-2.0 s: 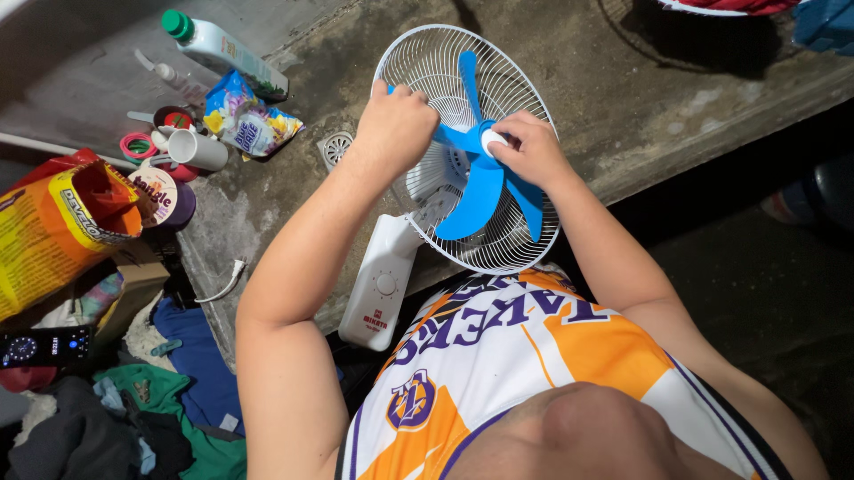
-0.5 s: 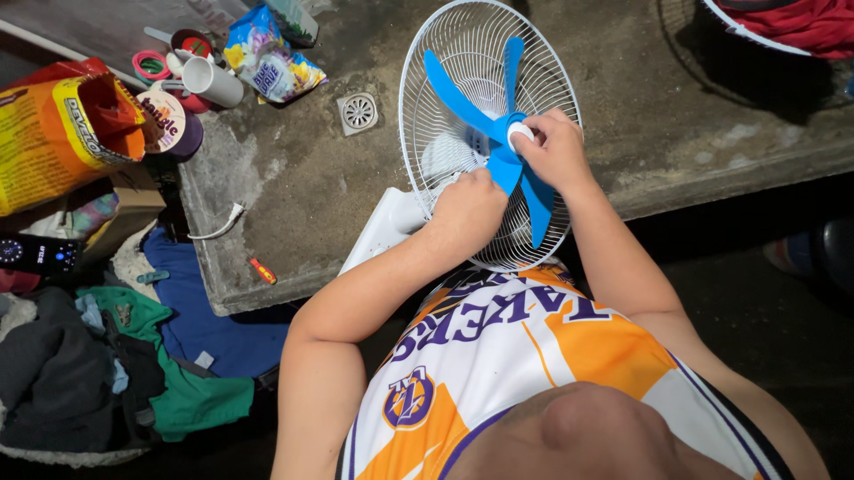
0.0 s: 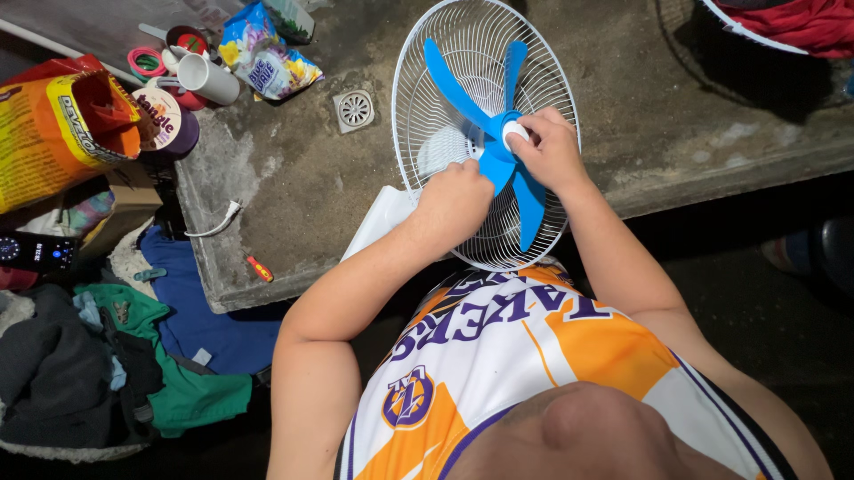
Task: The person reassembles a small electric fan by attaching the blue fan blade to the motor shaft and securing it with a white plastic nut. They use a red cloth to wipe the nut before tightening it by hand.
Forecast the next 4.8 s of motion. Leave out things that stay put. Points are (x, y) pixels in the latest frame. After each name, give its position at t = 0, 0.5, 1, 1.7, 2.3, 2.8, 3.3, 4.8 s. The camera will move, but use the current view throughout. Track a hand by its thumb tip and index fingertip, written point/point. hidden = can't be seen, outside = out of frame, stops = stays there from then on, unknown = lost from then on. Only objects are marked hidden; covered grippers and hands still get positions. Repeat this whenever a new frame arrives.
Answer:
left hand: (475, 202)/(471, 197) (466, 197)/(465, 191) (460, 192)/(460, 186) (447, 165)/(455, 162) (441, 151)/(461, 149) (439, 142)/(458, 147) (493, 191)/(500, 168) (510, 205)/(511, 175)
right hand: (510, 138)/(517, 122) (510, 140)/(516, 123) (510, 141)/(515, 124) (511, 143)/(514, 124) (513, 143)/(514, 123) (510, 145)/(516, 125) (519, 148)/(516, 127) (526, 122)/(547, 136)

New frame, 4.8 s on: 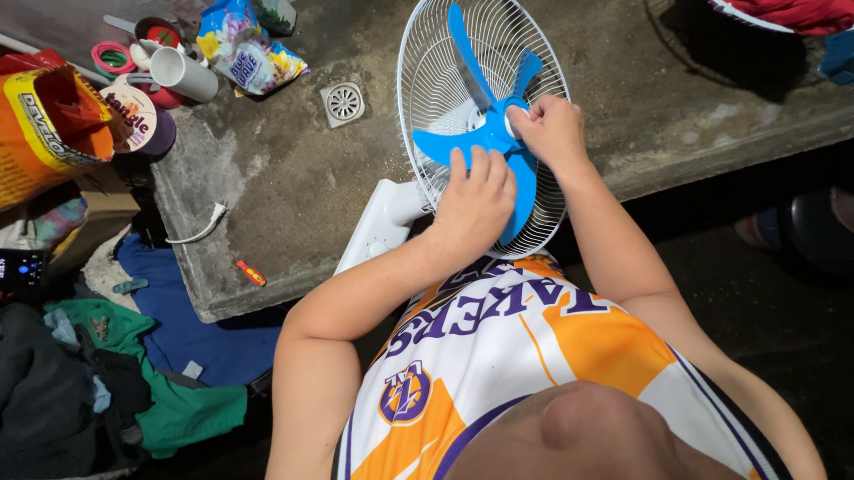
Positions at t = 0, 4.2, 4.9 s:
blue fan blade: (502, 129) (479, 95) (479, 95)
round white plastic nut: (515, 123) (479, 95) (479, 95)
red cloth: (793, 12) outside outside
left hand: (500, 195)/(500, 165) outside outside
right hand: (513, 112)/(534, 126) outside outside

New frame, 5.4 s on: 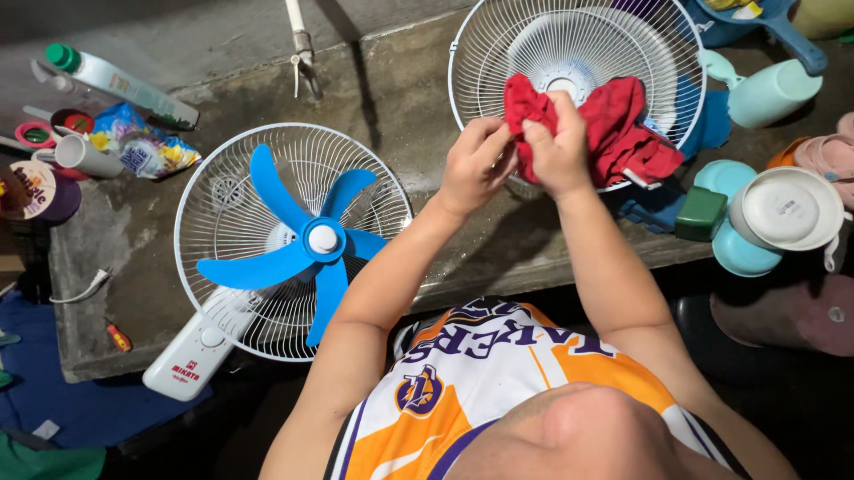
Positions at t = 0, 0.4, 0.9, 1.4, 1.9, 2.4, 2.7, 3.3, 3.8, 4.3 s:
red cloth: (591, 129) (593, 137) (588, 137) (581, 137) (582, 134) (582, 132) (583, 133) (581, 137) (584, 131) (565, 131)
small white plastic pin: hidden hidden hidden (482, 120) (512, 123) hidden hidden hidden (537, 117) (521, 112)
left hand: (513, 145)/(512, 121) (506, 127)/(511, 127) (507, 121)/(506, 113) (493, 115)/(490, 109) (515, 132)/(520, 112) (537, 161)/(535, 98) (521, 122)/(525, 101) (493, 101)/(508, 117) (538, 125)/(531, 109) (510, 118)/(507, 100)
right hand: (527, 121)/(532, 105) (526, 129)/(531, 112) (526, 140)/(534, 103) (515, 136)/(526, 106) (546, 113)/(533, 94) (537, 119)/(543, 111) (529, 119)/(536, 106) (507, 134)/(526, 104) (579, 93)/(567, 95) (592, 86)/(578, 87)

